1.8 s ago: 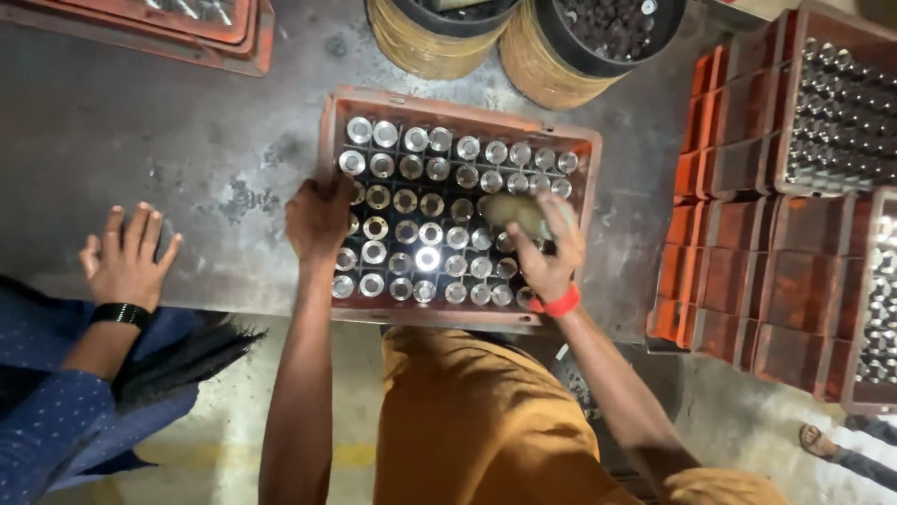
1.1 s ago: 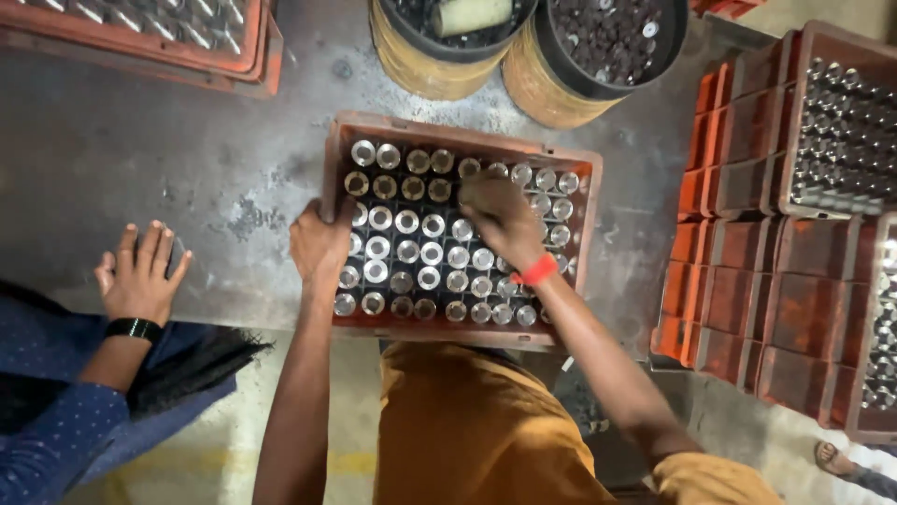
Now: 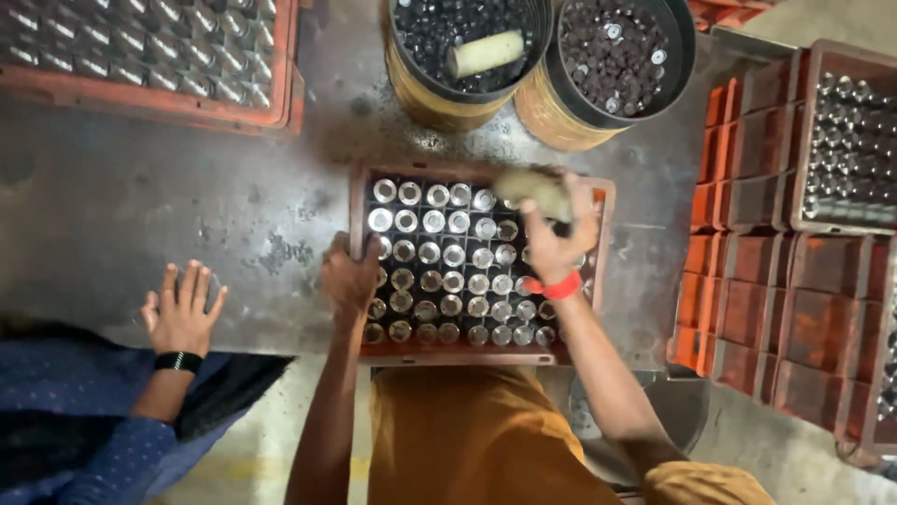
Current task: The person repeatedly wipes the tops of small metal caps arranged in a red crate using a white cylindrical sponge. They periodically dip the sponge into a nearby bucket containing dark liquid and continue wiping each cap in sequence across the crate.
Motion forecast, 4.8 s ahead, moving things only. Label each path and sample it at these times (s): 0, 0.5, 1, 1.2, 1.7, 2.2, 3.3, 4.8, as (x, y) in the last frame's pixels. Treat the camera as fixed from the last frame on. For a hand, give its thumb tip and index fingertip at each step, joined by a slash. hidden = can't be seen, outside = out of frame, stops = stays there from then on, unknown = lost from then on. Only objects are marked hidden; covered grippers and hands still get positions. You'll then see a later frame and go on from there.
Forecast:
off-white cylindrical sponge: (534, 194) (449, 188) (480, 214) (489, 218) (479, 258) (477, 287) (484, 348) (397, 315)
left hand: (378, 239)/(360, 245) (389, 246)/(360, 245) (388, 241)/(360, 239) (389, 238)/(363, 241) (389, 232)/(369, 233) (386, 223)/(365, 233) (390, 238)/(359, 234) (345, 287)/(332, 271)
right hand: (515, 202)/(539, 181) (431, 201)/(436, 172) (472, 218)/(496, 200) (479, 224)/(502, 198) (464, 269)/(472, 244) (466, 289)/(481, 270) (460, 356)/(471, 347) (390, 326)/(392, 308)

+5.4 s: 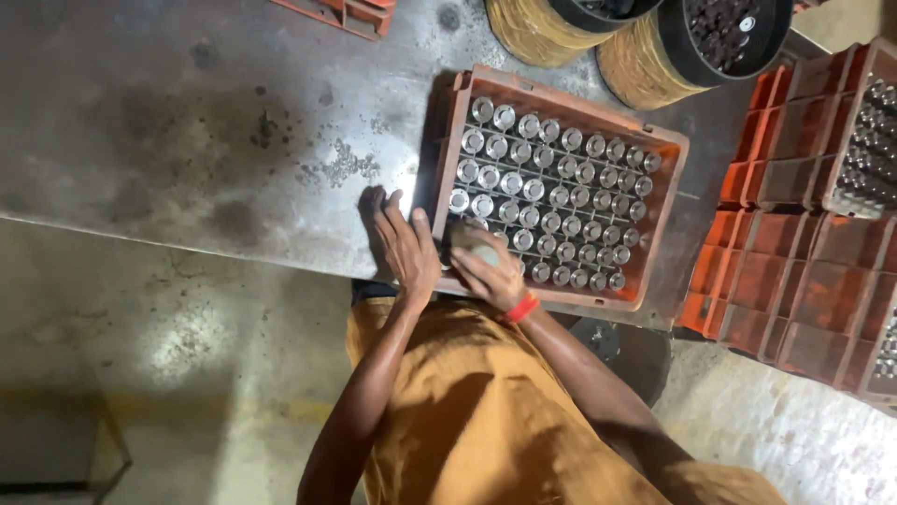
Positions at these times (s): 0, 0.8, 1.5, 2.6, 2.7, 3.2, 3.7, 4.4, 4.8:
off-white cylindrical sponge: (476, 248) (510, 179) (508, 142) (545, 86) (525, 104) (549, 78) (511, 102) (562, 294) (577, 291)
left hand: (420, 210)/(400, 191) (432, 221)/(394, 188) (439, 225)/(398, 190) (442, 206)/(414, 171) (446, 204)/(417, 169) (445, 201)/(415, 168) (446, 202)/(419, 168) (433, 226)/(412, 195) (429, 227)/(402, 193)
right hand: (462, 259)/(470, 240) (501, 189)/(525, 163) (487, 155)/(501, 125) (532, 90)/(564, 60) (527, 92)/(551, 62) (532, 79)/(560, 49) (496, 99)/(514, 62) (555, 306)/(597, 292) (565, 298)/(601, 282)

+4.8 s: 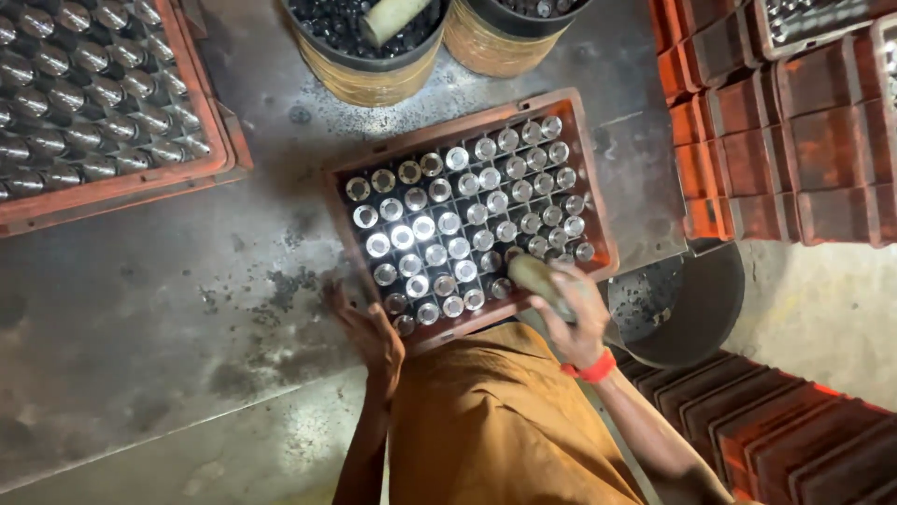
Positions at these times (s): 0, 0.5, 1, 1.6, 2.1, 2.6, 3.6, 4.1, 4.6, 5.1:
red crate of capped metal cylinders: (472, 222) (472, 222) (472, 222) (472, 222) (472, 222) (472, 224) (583, 211) (634, 187) stops
off-white cylindrical sponge: (541, 283) (528, 214) (566, 218) (507, 112) outside outside stops
left hand: (374, 301)/(341, 279) (369, 333)/(327, 329) (490, 358)/(451, 351) (437, 357)/(403, 347) (357, 312)/(332, 305) (366, 252)/(351, 248) (484, 239)/(473, 233) (525, 205)/(512, 203) (539, 197)/(512, 199) (217, 317)/(197, 323)
right hand: (530, 298)/(549, 272) (518, 229)/(519, 202) (558, 238)/(551, 209) (496, 126)/(512, 78) outside (589, 168)/(590, 166) (676, 178)/(697, 161) (663, 186)/(678, 157) (602, 181)/(623, 134) (337, 189)/(333, 167)

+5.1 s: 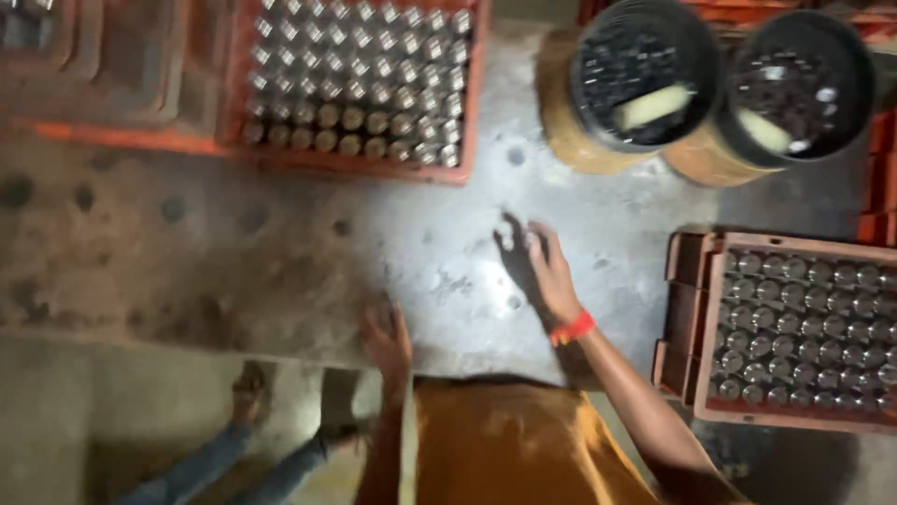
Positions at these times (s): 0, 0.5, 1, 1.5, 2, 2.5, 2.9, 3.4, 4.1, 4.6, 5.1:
red crate of shiny metal cylinders: (353, 77) (373, 81) (380, 108) (446, 238) (471, 284) (466, 293) (453, 290) (465, 286) stops
tape-wrapped bucket of black caps: (638, 84) (638, 84) (638, 84) (638, 84) (638, 84) (637, 88) (549, 81) (486, 84) stops
tape-wrapped bucket of brown caps: (785, 95) (785, 95) (785, 95) (785, 95) (785, 95) (785, 95) (785, 95) (785, 95) (643, 101) (635, 97) (635, 97)
cream cylindrical sponge: (653, 108) (653, 108) (653, 108) (653, 108) (653, 108) (653, 108) (653, 108) (653, 108) (653, 108) (511, 103) (522, 89)
left hand: (383, 291)/(370, 290) (317, 152)/(319, 138) (315, 181)/(322, 169) (390, 331)/(398, 314) (437, 376)/(423, 359) (376, 254)/(363, 243) (381, 257)/(375, 264) (373, 262)/(361, 258) (374, 266)/(364, 265) (376, 270)/(350, 265) (393, 287)/(371, 286)
right hand: (537, 232)/(532, 212) (462, 47)/(491, 64) (471, 92)/(485, 116) (551, 231)/(553, 235) (575, 272)/(576, 274) (663, 120)/(693, 115) (572, 117)/(609, 111) (711, 95)/(790, 94) (584, 143)/(591, 140) (514, 81)/(534, 63) (444, 64)/(462, 51)

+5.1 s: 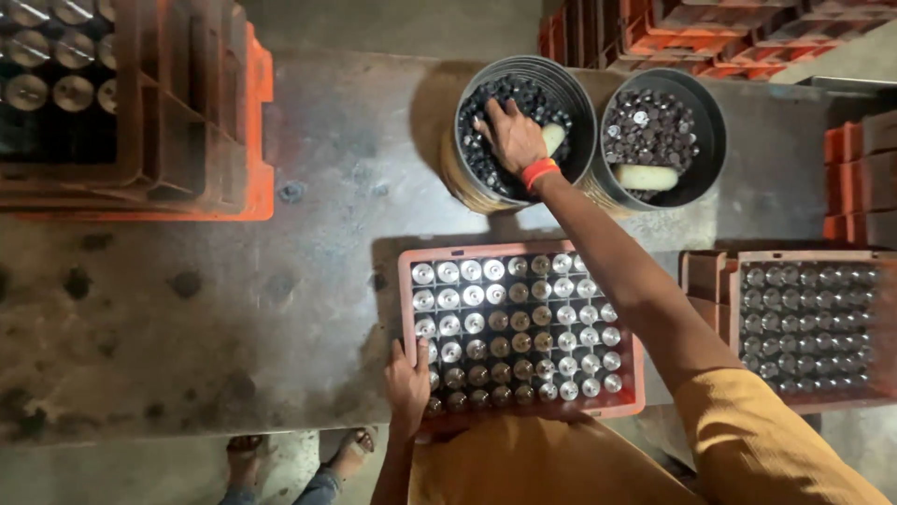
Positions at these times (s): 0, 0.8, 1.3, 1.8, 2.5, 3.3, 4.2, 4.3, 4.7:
handful of small black caps: hidden (504, 114) (526, 158) (440, 359) (395, 426) (392, 391) (399, 382) (403, 377) (415, 371)
left hand: (426, 334)/(398, 334) (412, 312)/(385, 307) (398, 347)/(386, 344) (435, 347)/(454, 329) (372, 406)/(382, 393) (373, 373)/(393, 361) (380, 360)/(390, 358) (384, 355)/(397, 351) (399, 348)/(415, 330)
right hand: (467, 116)/(480, 101) (479, 89)/(484, 90) (530, 103)/(519, 98) (436, 377)/(435, 373) (432, 389)/(426, 384) (429, 352)/(429, 346) (434, 315)/(429, 310) (430, 319)/(424, 314) (429, 334)/(424, 322)

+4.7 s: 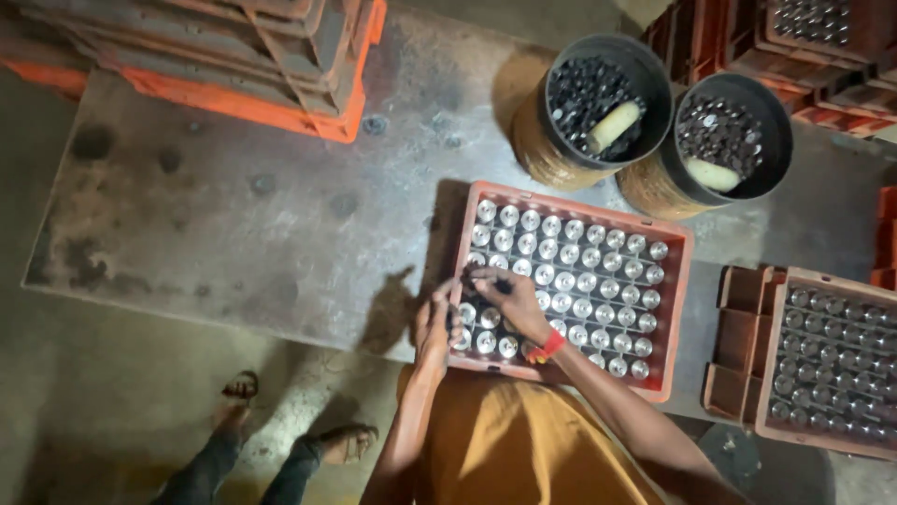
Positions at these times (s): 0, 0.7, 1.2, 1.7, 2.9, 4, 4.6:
handful of small black caps: (451, 320) (443, 315) (438, 311) (461, 309) (442, 360) (452, 343) (475, 348)
left hand: (442, 292)/(458, 283) (433, 286)/(447, 276) (432, 285)/(444, 284) (461, 289)/(469, 284) (440, 339)/(448, 340) (442, 326)/(458, 325) (481, 333)/(487, 315)
right hand: (472, 286)/(469, 276) (480, 280)/(471, 256) (483, 246)/(475, 233) (465, 293)/(460, 279) (497, 346)/(495, 336) (501, 333)/(501, 322) (483, 348)/(476, 326)

